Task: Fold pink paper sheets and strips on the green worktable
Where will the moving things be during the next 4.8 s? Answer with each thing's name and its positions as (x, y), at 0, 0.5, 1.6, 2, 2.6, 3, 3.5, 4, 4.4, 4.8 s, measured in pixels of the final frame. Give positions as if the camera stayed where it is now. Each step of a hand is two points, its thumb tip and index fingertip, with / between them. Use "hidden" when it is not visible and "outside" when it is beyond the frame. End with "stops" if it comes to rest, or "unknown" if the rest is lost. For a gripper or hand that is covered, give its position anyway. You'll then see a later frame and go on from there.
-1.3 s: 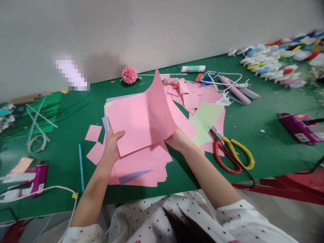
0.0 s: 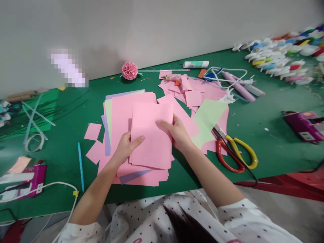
large pink paper sheet: (151, 135) (149, 148) (150, 149) (150, 149) (149, 149) (151, 151) (153, 157) (153, 156) (153, 157) (152, 160)
left hand: (144, 135)/(145, 134) (122, 124)/(127, 117) (118, 126)/(122, 121) (117, 125)/(122, 121) (120, 124)/(123, 123) (121, 125)/(123, 125) stops
right hand: (156, 120)/(158, 114) (150, 131)/(150, 123) (149, 133)/(150, 122) (149, 133)/(149, 122) (149, 134)/(150, 125) (150, 130)/(149, 126) (151, 128)/(150, 128) (151, 129)/(150, 129) (151, 128)/(150, 128) (156, 118)/(152, 125)

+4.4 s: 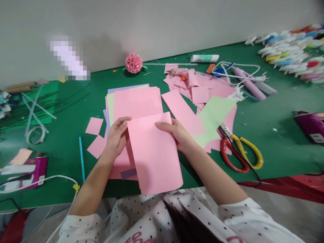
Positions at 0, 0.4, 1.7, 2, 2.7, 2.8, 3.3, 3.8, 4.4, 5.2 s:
right hand: (155, 124)/(153, 124) (160, 114)/(155, 121) (158, 118)/(159, 121) (158, 118)/(159, 121) (158, 118)/(159, 121) (158, 118)/(158, 121) (159, 119)/(161, 122) (162, 117)/(163, 118) (161, 117)/(163, 123) (162, 118)/(164, 122)

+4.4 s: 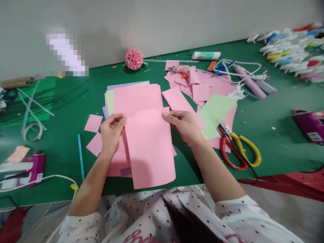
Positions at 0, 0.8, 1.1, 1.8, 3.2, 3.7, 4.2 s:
large pink paper sheet: (150, 148) (154, 155) (151, 149) (151, 143) (152, 131) (148, 129) (148, 125)
left hand: (127, 117)/(124, 116) (124, 117)/(126, 114) (126, 116)/(126, 127) (131, 120)/(129, 122) (131, 121)/(127, 126) stops

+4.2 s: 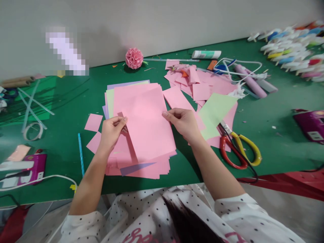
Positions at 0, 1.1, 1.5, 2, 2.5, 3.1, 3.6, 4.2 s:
large pink paper sheet: (148, 124) (148, 117) (146, 117) (147, 111) (144, 110) (146, 108) (142, 108) (142, 105)
left hand: (129, 118)/(128, 124) (135, 122)/(132, 128) (134, 121)/(131, 127) (136, 122)/(133, 129) (133, 120)/(130, 128) (137, 124)/(130, 130) (135, 122)/(130, 129) (137, 125)/(132, 129)

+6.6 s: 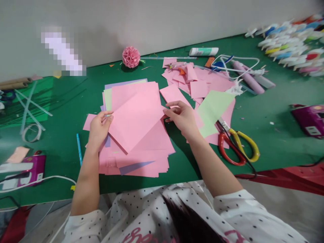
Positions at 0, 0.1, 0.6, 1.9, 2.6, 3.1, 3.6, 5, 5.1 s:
left hand: (114, 116)/(114, 114) (112, 116)/(111, 112) (119, 126)/(118, 124) (138, 155)/(124, 142) (138, 153)/(126, 141) (150, 152)/(126, 139) (146, 158)/(131, 142) (152, 154)/(140, 140) (151, 154)/(140, 140)
right hand: (163, 109)/(166, 108) (161, 112)/(163, 110) (162, 115)/(161, 114) (155, 147)/(165, 131) (164, 146)/(161, 132) (159, 143)/(160, 132) (158, 143)/(159, 133) (154, 147)/(148, 138) (153, 147)/(146, 138)

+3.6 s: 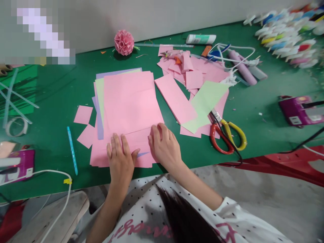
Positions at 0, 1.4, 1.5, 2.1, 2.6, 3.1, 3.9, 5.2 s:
large pink paper sheet: (133, 112) (133, 112) (133, 111) (133, 113) (131, 113) (133, 114) (132, 113) (141, 134)
left hand: (139, 150)/(124, 134) (145, 146)/(133, 132) (145, 146)/(134, 132) (139, 146)/(126, 132) (131, 147)/(117, 134) (126, 149)/(124, 136) (127, 149)/(124, 135) (125, 135)/(118, 123)
right hand: (151, 136)/(153, 126) (147, 139)/(141, 130) (147, 139)/(139, 131) (148, 140)/(142, 130) (152, 138)/(147, 128) (128, 142)/(125, 135) (154, 129)/(157, 136) (133, 167)/(130, 150)

